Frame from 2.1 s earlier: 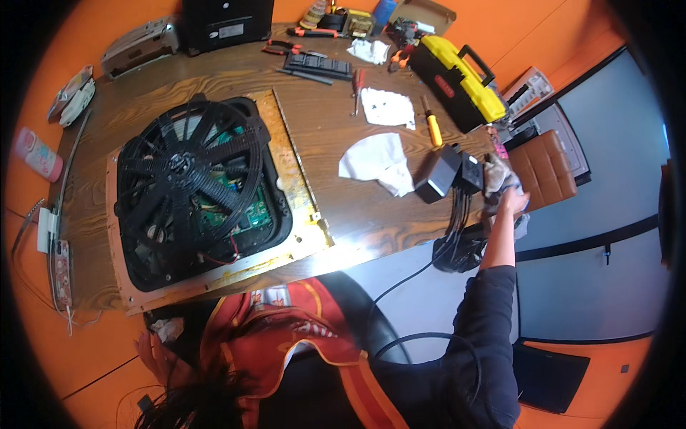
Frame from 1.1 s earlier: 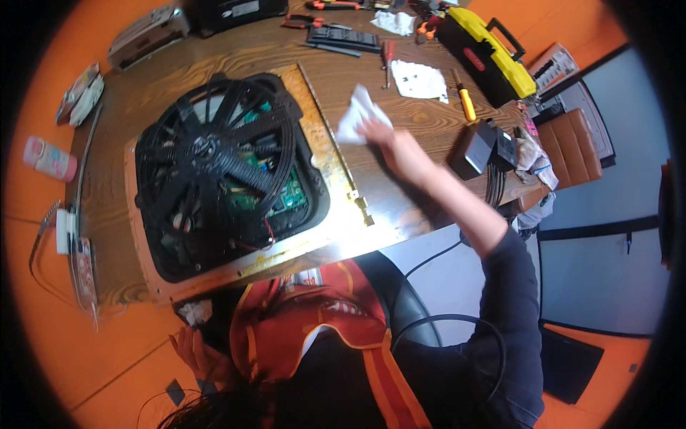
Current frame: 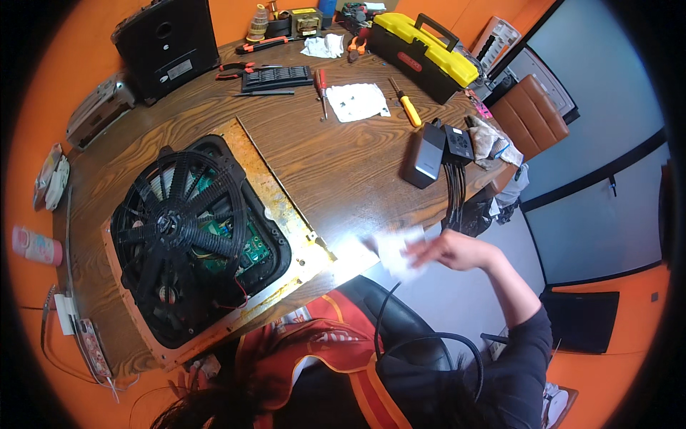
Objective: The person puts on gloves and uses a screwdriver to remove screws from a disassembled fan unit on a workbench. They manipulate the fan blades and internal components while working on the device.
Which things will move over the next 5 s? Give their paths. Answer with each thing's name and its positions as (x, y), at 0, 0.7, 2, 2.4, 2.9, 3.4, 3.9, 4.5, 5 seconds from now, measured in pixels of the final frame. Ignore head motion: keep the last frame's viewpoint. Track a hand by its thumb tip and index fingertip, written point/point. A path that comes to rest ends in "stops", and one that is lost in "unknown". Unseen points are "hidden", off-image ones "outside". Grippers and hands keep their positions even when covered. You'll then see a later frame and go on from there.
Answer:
white paper tissue: (397, 251) (351, 162) (362, 169) stops
dirty knit work glove with frayed cuff: (488, 139) (488, 139) (480, 135) (421, 100) (203, 323) (102, 305) (89, 307) (238, 408) (243, 379)
dirty knit work glove with blue cuff: (502, 149) (502, 149) (482, 138) (419, 119) (187, 332) (137, 349) stops
left hand: (203, 373)/(196, 361) (190, 331)/(184, 316) (195, 381)/(188, 369) (269, 317)/(245, 296) (195, 363)/(178, 337) (101, 324)/(87, 319) (76, 322)/(72, 314) (226, 422)/(216, 424) (251, 401)/(239, 408)
right hand: (436, 255)/(409, 260) (338, 182)/(365, 133) (489, 143)/(497, 145) (447, 138)/(418, 119) (269, 380)/(240, 366) (274, 350)/(258, 345) (281, 332)/(272, 328) (277, 412)/(270, 401) (259, 400)/(242, 394)

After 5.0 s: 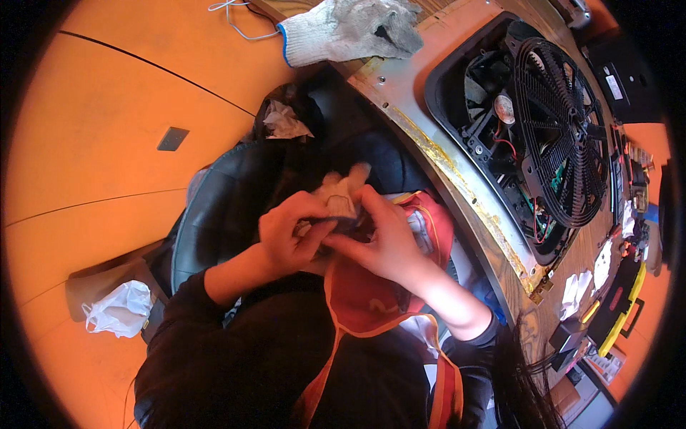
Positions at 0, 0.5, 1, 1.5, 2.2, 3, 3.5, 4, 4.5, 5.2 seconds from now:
dirty knit work glove with frayed cuff: (343, 199) (328, 166) (331, 171) (310, 147) (284, 156) hidden hidden hidden hidden hidden
dirty knit work glove with blue cuff: (349, 29) (349, 29) (349, 29) (349, 29) (349, 29) (447, 73) (421, 44) (379, 9) (304, 103) (316, 76)
left hand: (331, 227)/(323, 216) (336, 242)/(344, 230) (336, 205)/(345, 190) (335, 146)/(332, 116) (299, 103)/(298, 96) (426, 129)/(441, 67) (402, 111)/(412, 53) (353, 21)/(388, 25) (327, 134)/(336, 87) (388, 156)/(399, 110)
right hand: (333, 237)/(339, 211) (345, 204)/(343, 187) (317, 220)/(317, 207) (305, 224)/(309, 216) (295, 240)/(292, 233) (451, 180)/(445, 146) (422, 123)/(427, 98) (373, 116)/(387, 31) (304, 164)/(304, 133) (273, 63)/(278, 71)

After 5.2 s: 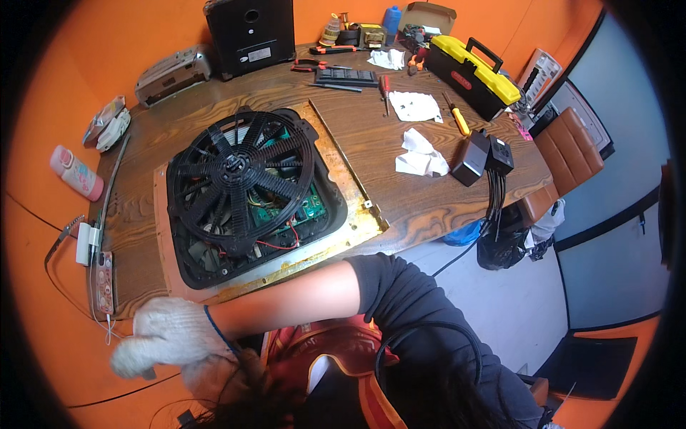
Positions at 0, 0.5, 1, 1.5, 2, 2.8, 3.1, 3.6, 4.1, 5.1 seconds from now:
dirty knit work glove with blue cuff: (166, 334) (228, 254) hidden hidden hidden hidden hidden hidden hidden hidden
yellow-handled screwdriver: (458, 116) (458, 116) (458, 116) (458, 116) (423, 84) (471, 100) (495, 109) (488, 106) (482, 103) (480, 101)
left hand: (208, 331)/(194, 307) (212, 316)/(195, 291) (172, 292)/(152, 271) (196, 247)/(181, 224) (187, 253)/(173, 224) (367, 77)/(376, 68) (399, 91)/(396, 85) (388, 88)/(388, 85) (394, 89)/(396, 90) (389, 100)/(394, 97)
right hand: (141, 364)/(149, 358) (174, 277)/(165, 233) (391, 91)/(400, 82) (457, 109)/(478, 111) (422, 98)/(426, 99) (464, 108)/(457, 108) (494, 113)/(482, 112) (488, 113)/(476, 111) (481, 109)/(470, 108) (480, 109)/(469, 109)

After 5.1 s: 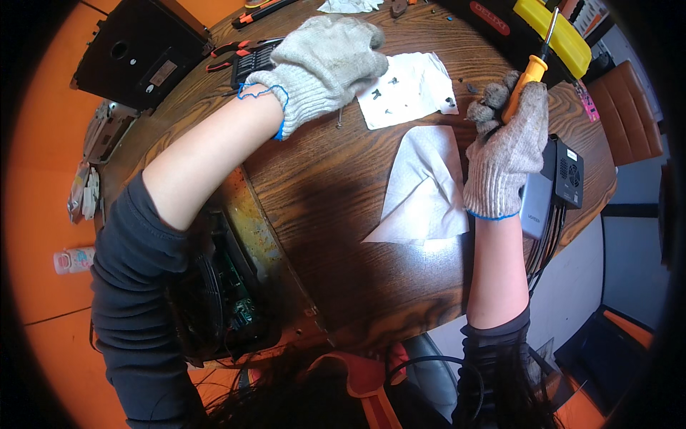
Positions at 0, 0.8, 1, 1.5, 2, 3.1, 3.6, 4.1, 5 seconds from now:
yellow-handled screwdriver: (535, 69) (535, 69) (535, 68) (529, 72) (522, 70) (497, 50) (493, 47) (495, 46) (518, 65)
left hand: (362, 74)/(372, 64) (369, 87)/(374, 80) (366, 91)/(369, 83) (391, 133)/(379, 123) (368, 125)/(368, 119) (406, 65)/(390, 49) (406, 38)/(381, 13) (116, 259)/(115, 251) (104, 292)/(114, 303)
right hand: (535, 88)/(513, 81) (536, 88)/(511, 78) (537, 86)/(511, 78) (531, 88)/(508, 80) (525, 86)/(505, 84) (430, 71)/(447, 54) (463, 85)/(483, 47) (491, 71)/(506, 52) (524, 109)/(525, 73)

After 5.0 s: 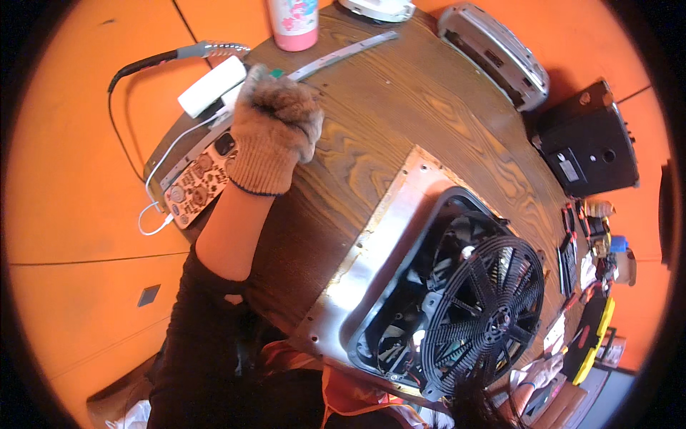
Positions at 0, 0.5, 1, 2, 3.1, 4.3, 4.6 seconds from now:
yellow-handled screwdriver: (564, 350) hidden hidden (589, 357) (482, 380) (503, 371) (503, 368)
left hand: (259, 68)/(254, 105) (172, 70)/(190, 121) (300, 74)/(291, 66) (275, 94)/(297, 88) (447, 268)/(470, 277) (495, 298)/(496, 297) (501, 293)/(504, 287)
right hand: (544, 362)/(561, 354) (549, 352)/(568, 347) (546, 355)/(564, 350) (580, 365)/(580, 356) (469, 416)/(491, 388) (490, 382)/(507, 355) (495, 388)/(511, 360)

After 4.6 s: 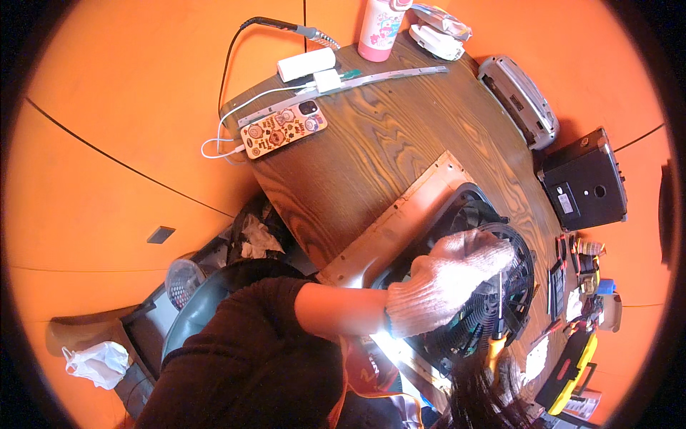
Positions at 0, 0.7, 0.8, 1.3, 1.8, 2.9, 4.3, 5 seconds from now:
yellow-handled screwdriver: (497, 341) (515, 331) (517, 332) (558, 346) (560, 329) (541, 311) (547, 347) (557, 336)
left hand: (501, 251)/(503, 253) (507, 254)/(518, 249) (490, 227)/(512, 231) (456, 280)/(491, 243) (459, 326)/(498, 298) (433, 314)/(469, 293) (438, 316)/(479, 295) (440, 318)/(481, 296)
right hand: (490, 358)/(504, 337) (507, 352)/(526, 330) (514, 350)/(526, 333) (560, 365)/(565, 350) (562, 346)/(560, 334) (547, 332)/(542, 316) (562, 347)/(571, 341) (569, 330)/(596, 324)

